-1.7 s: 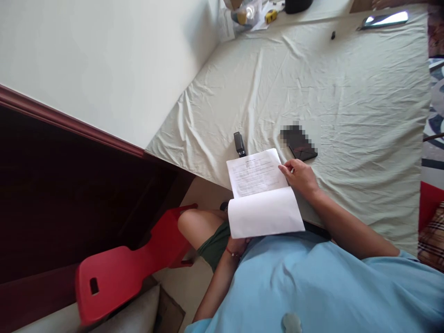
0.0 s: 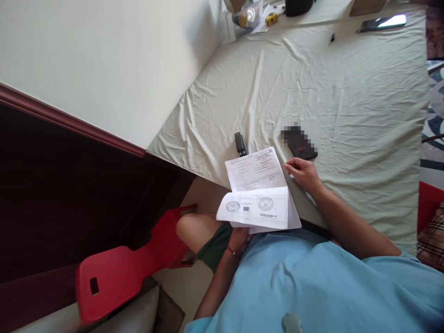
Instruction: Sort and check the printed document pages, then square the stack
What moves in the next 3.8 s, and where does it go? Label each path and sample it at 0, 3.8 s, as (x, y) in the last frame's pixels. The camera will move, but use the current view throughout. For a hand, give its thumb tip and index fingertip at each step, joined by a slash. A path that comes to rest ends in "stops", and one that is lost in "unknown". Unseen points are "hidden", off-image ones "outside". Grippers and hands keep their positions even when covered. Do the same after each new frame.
right hand: (282, 166)/(284, 170) (277, 174)/(274, 168)

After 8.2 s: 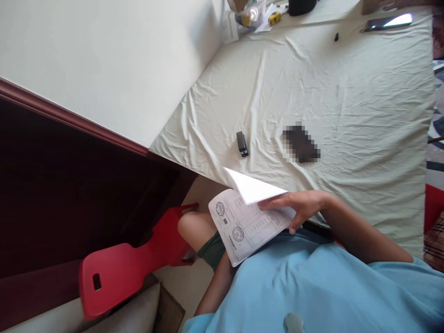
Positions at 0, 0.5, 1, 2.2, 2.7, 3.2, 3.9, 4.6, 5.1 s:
stack of white printed document pages: (250, 216) (263, 199) (271, 194) (273, 198) (274, 199) (275, 201) (265, 194) (274, 198) (277, 198)
right hand: (292, 233)/(263, 211) (282, 182)/(280, 171) (274, 164)/(269, 154) (256, 158)/(257, 161) (251, 160)/(254, 165) (259, 157)/(261, 159) (271, 167)/(270, 168) (255, 154)/(256, 156) (252, 157)/(253, 161)

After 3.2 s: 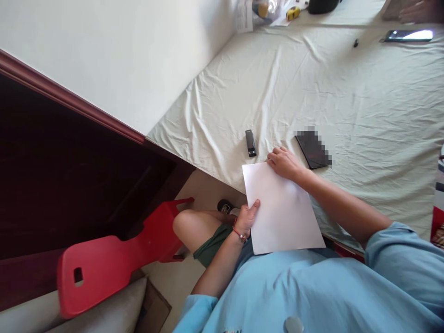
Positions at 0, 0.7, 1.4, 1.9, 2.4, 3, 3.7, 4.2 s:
stack of white printed document pages: (282, 207) (275, 200) (284, 206) (285, 205) (282, 191) (279, 188) (279, 196) (275, 200)
left hand: (261, 200)/(265, 204) (258, 205)/(260, 201) (265, 204)/(268, 205) (262, 198)/(268, 203) (259, 193)/(262, 197) (257, 192)/(262, 200) (254, 202)/(261, 206) (253, 218)/(257, 213)
right hand: (268, 160)/(269, 161) (286, 173)/(281, 173) (269, 157)/(267, 159) (262, 159)/(262, 163) (261, 149)/(260, 152) (260, 151)/(247, 147) (269, 157)/(265, 147) (288, 176)/(293, 171)

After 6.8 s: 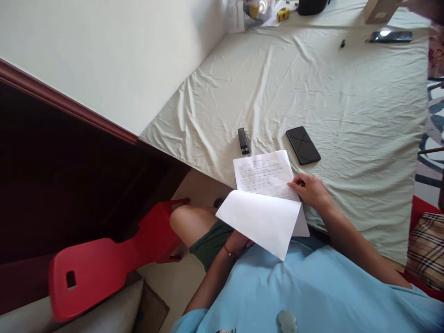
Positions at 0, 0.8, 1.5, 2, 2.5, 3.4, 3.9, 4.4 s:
stack of white printed document pages: (266, 200) (264, 190) (267, 191) (258, 203) (262, 193) (268, 189) (267, 191) (261, 195)
right hand: (290, 183)/(294, 186) (288, 177)/(289, 177) (282, 195)/(281, 199) (287, 243)/(288, 249) (288, 205)/(288, 200) (283, 181)/(289, 162) (283, 183)/(283, 182) (282, 204)/(277, 204)

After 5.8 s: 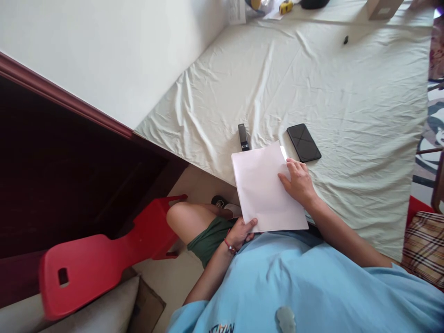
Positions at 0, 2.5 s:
right hand: (281, 174)/(282, 163) (285, 165)/(289, 166)

